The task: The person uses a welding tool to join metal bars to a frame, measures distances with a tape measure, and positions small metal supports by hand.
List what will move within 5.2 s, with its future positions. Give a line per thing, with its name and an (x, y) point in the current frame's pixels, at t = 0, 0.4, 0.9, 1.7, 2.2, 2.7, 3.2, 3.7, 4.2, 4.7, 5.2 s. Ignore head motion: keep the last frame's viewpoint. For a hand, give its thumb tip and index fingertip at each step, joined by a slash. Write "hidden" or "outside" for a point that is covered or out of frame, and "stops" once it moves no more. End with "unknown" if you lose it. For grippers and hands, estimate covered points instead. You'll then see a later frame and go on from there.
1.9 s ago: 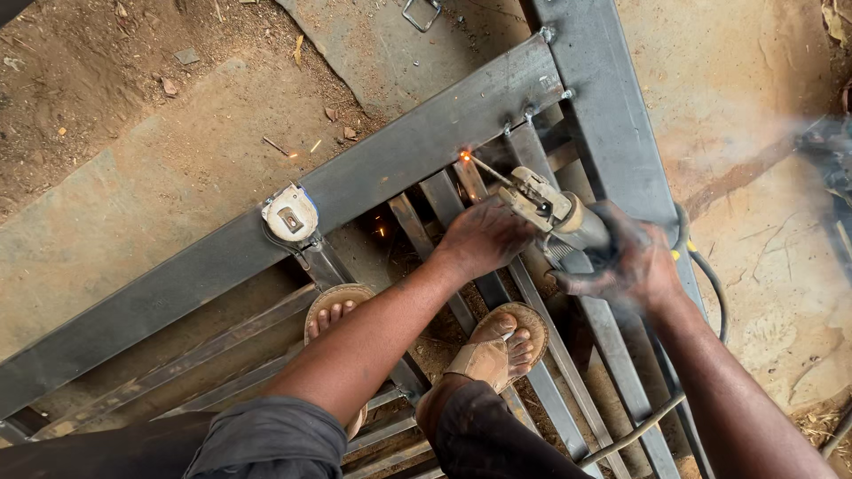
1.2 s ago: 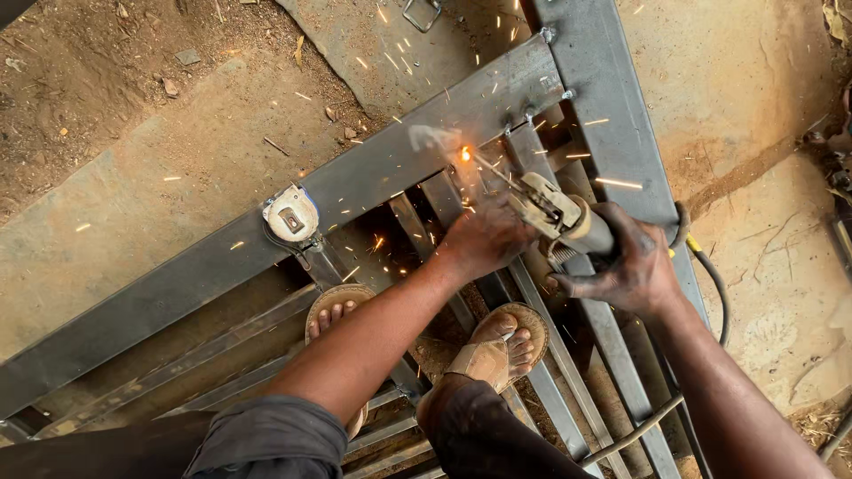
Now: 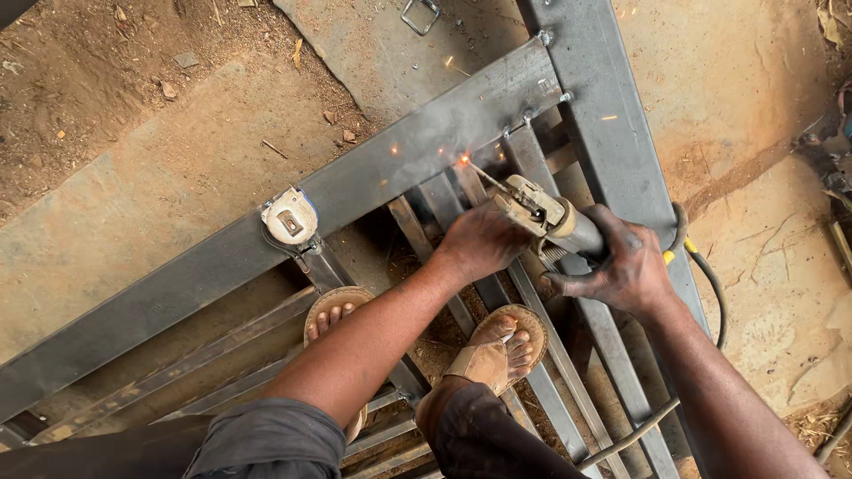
welding electrode holder: (564, 225) (564, 223) (565, 222) (645, 200) (732, 119) (716, 140) stops
white tape measure: (289, 217) (289, 217) (289, 217) (289, 217) (289, 217) (289, 217) (296, 203) (449, 244) (359, 245) (393, 240) (393, 245)
wide grey steel bar: (493, 291) (493, 291) (493, 291) (493, 291) (493, 291) (493, 291) (487, 280) (493, 280) (493, 280) (489, 272) (483, 270)
left hand: (521, 243)/(525, 234) (524, 233)/(530, 222) (523, 235)/(531, 223) (516, 239)/(517, 234) (519, 226)/(518, 229) (516, 257)/(514, 227) (336, 193)/(287, 171) (487, 251)/(447, 190) (376, 228)/(367, 224) (402, 228)/(399, 224) (403, 233)/(398, 229)
right hand: (554, 285)/(576, 215) (553, 279)/(572, 213) (551, 280)/(575, 218) (632, 204)/(644, 191) (734, 175)/(772, 152) (663, 184)/(669, 172) (492, 259)/(515, 224) (468, 234)/(463, 219) (522, 210)/(538, 195) (482, 242)/(507, 223) (482, 239)/(508, 225)

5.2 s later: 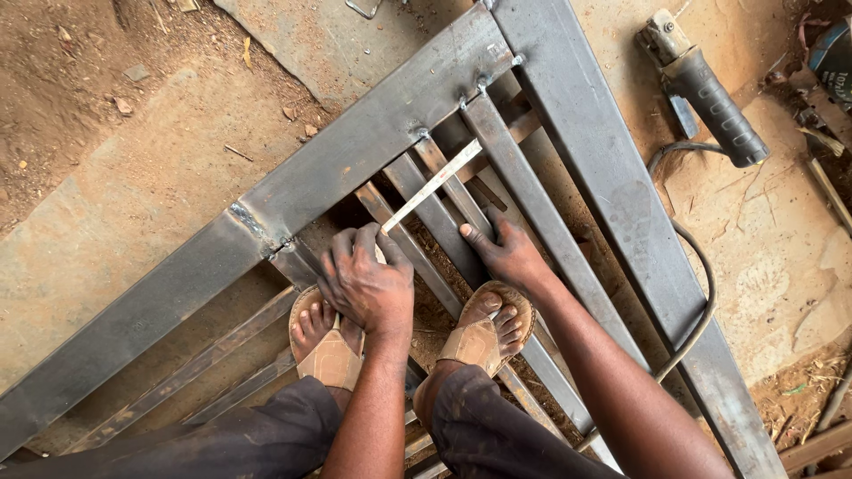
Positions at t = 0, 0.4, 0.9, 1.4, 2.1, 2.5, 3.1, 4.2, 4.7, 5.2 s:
white tape measure: (374, 247) (379, 247) (308, 219) (295, 237) (278, 260) (167, 140) hidden (210, 269) (206, 277) (142, 260)
wide grey steel bar: (469, 262) (469, 263) (463, 255) (488, 277) (448, 272) (455, 278) (517, 285) stops
left hand: (379, 235)/(374, 232) (383, 239)/(379, 239) (315, 201)/(279, 202) unknown
right hand: (464, 231)/(492, 212) (464, 229)/(491, 214) (459, 234)/(491, 211) (472, 243)/(499, 223) (424, 259)/(461, 211) (398, 269)/(430, 208) (504, 224)/(523, 176) (509, 221)/(548, 175) (517, 298)/(528, 272) (502, 297)/(534, 259)

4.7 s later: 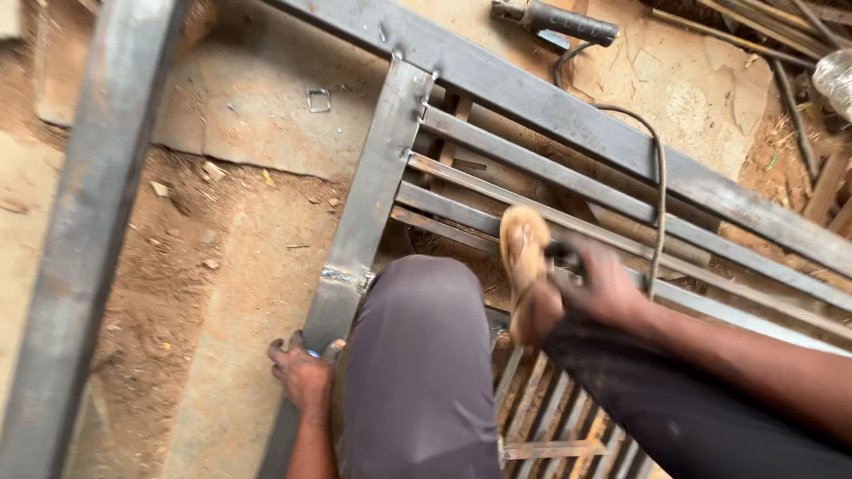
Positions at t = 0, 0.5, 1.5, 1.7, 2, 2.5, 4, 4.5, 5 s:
white tape measure: (310, 354) (265, 366) (250, 233) stops
wide grey steel bar: (566, 253) (566, 253) (566, 253) (566, 253) (566, 253) (566, 253) (523, 276) (530, 264) (531, 262)
short rusty support bar: (447, 153) (447, 153) (447, 153) (447, 153) (481, 163) (477, 161) (457, 167) (460, 156) (454, 159)
left hand: (339, 344)/(295, 332) (291, 355)/(267, 324) (441, 258)/(433, 244) (416, 233)/(423, 229) (418, 229)/(437, 218) (426, 237)/(427, 237) (405, 240)/(409, 231) (409, 226)/(419, 221) (404, 225)/(413, 219)
right hand: (541, 266)/(542, 242) (529, 270)/(542, 231) (492, 105)/(489, 123) (488, 106)/(484, 124) (485, 109)/(481, 129) (479, 105)/(487, 128) (475, 254)/(503, 201) (481, 228)/(510, 204) (478, 227)/(508, 201)

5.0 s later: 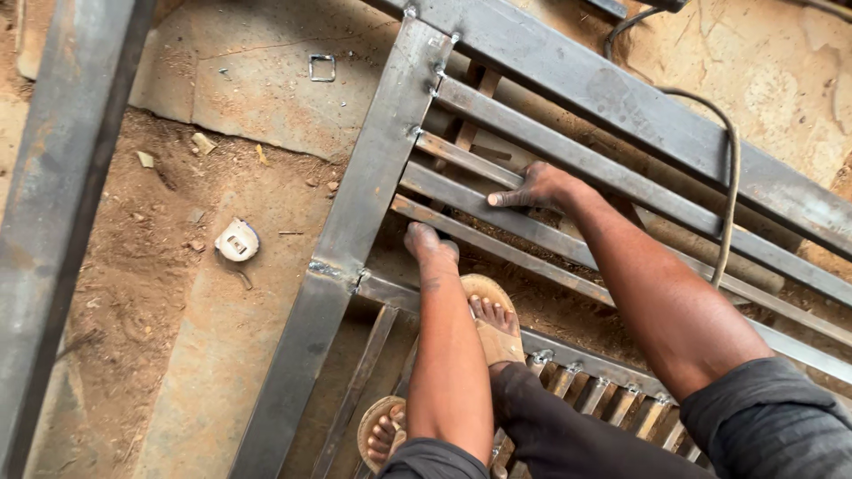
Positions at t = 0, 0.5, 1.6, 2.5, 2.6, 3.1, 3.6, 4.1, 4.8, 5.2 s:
wide grey steel bar: (556, 242) (557, 244) (577, 264) (587, 282) (592, 276) (586, 260) (590, 270) (586, 265) (593, 269) (594, 271)
thin rusty steel bar: (530, 262) (530, 262) (496, 252) (494, 263) (506, 261) (499, 248) (504, 258) stops
short rusty support bar: (465, 138) (466, 140) (457, 135) (446, 164) (463, 147) (454, 136) (462, 148) (463, 159) (467, 155) (461, 164)
left hand: (415, 214)/(425, 208) (414, 221)/(419, 221) (409, 227)/(412, 225) (399, 223)/(397, 230) (402, 226)/(399, 232) (405, 243)/(399, 244) (405, 244)/(405, 240) (393, 250)/(394, 252) (452, 257)/(418, 241) (432, 250)/(413, 242)
right hand: (495, 209)/(527, 179) (491, 211)/(523, 183) (492, 272)/(517, 214) (500, 276)/(513, 227) (502, 281)/(515, 232) (499, 273)/(515, 214) (502, 272)/(515, 223) stops

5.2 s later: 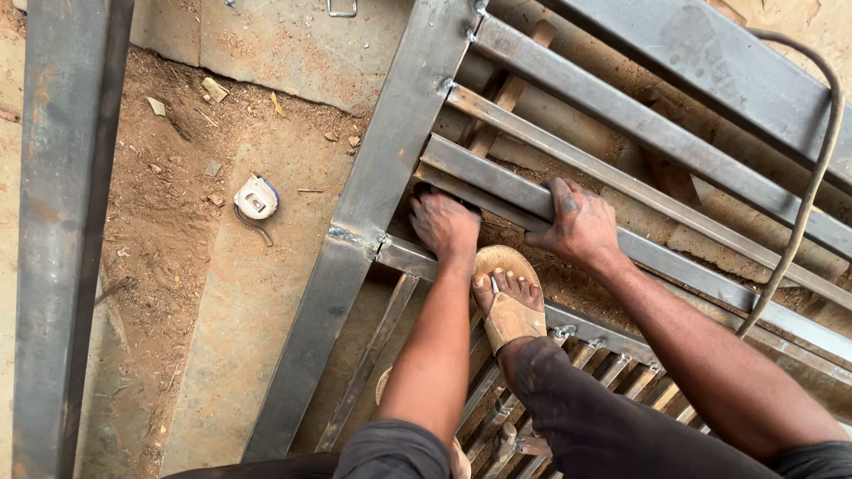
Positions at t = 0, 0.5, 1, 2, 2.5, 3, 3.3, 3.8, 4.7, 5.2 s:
wide grey steel bar: (626, 245) (624, 244) (629, 251) (597, 235) (615, 250) (615, 250) (615, 250) (615, 250) (612, 254) (578, 237)
thin rusty steel bar: (530, 222) (527, 223) (531, 228) (524, 253) (511, 254) (524, 267) (525, 267) (526, 266) (504, 253) (504, 253)
short rusty support bar: (494, 117) (486, 137) (488, 147) (475, 159) stops
left hand: (456, 208)/(437, 199) (441, 207)/(424, 204) (474, 223)/(429, 208) (480, 213)/(464, 227) (478, 248)/(450, 231) (456, 252)/(423, 228) (460, 246)/(433, 240) (464, 247)/(427, 233) (292, 226)/(253, 191) (294, 220)/(257, 190)
right hand: (527, 244)/(551, 188) (525, 242)/(547, 185) (528, 246)/(552, 181) (528, 236)/(539, 203) (501, 249)/(501, 217) (481, 244)/(498, 222) (481, 244)/(498, 223) (485, 246)/(499, 225) (494, 216)/(520, 183) (440, 213)/(425, 165)

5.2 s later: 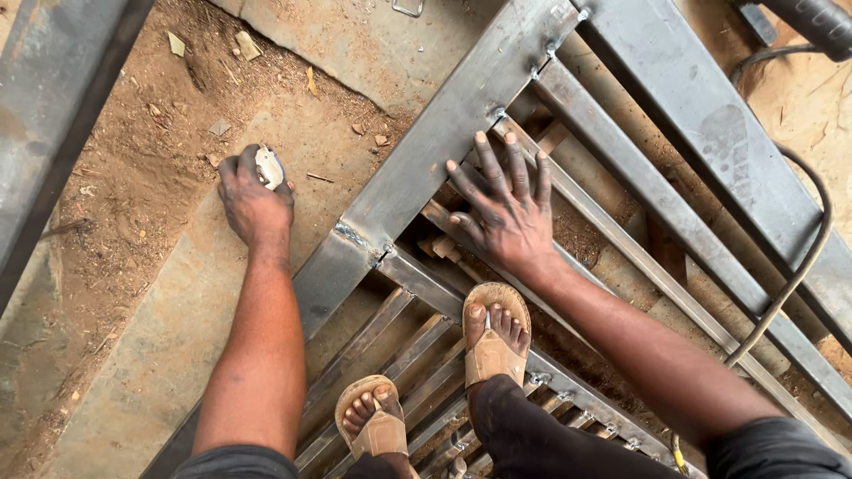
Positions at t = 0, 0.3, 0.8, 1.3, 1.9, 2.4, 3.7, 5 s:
white tape measure: (268, 168) (257, 172) (444, 251) (370, 301) (376, 290) (375, 290) (379, 291) (290, 180)
wide grey steel bar: (586, 277) (586, 278) (601, 290) (601, 290) (602, 290) (602, 292) (601, 290) (571, 246)
left hand: (286, 191)/(254, 149) (279, 174)/(256, 157) (471, 252)/(441, 237) (379, 290)/(371, 281) (380, 282)/(373, 275) (379, 283)/(372, 276) (385, 282)/(378, 274) (408, 58)/(407, 98)
right hand: (452, 221)/(450, 170) (458, 225)/(455, 174) (469, 248)/(461, 238) (509, 174)/(513, 170) (500, 246)/(518, 212) (501, 245)/(518, 214) (500, 244)/(517, 213) (469, 207)/(445, 165)

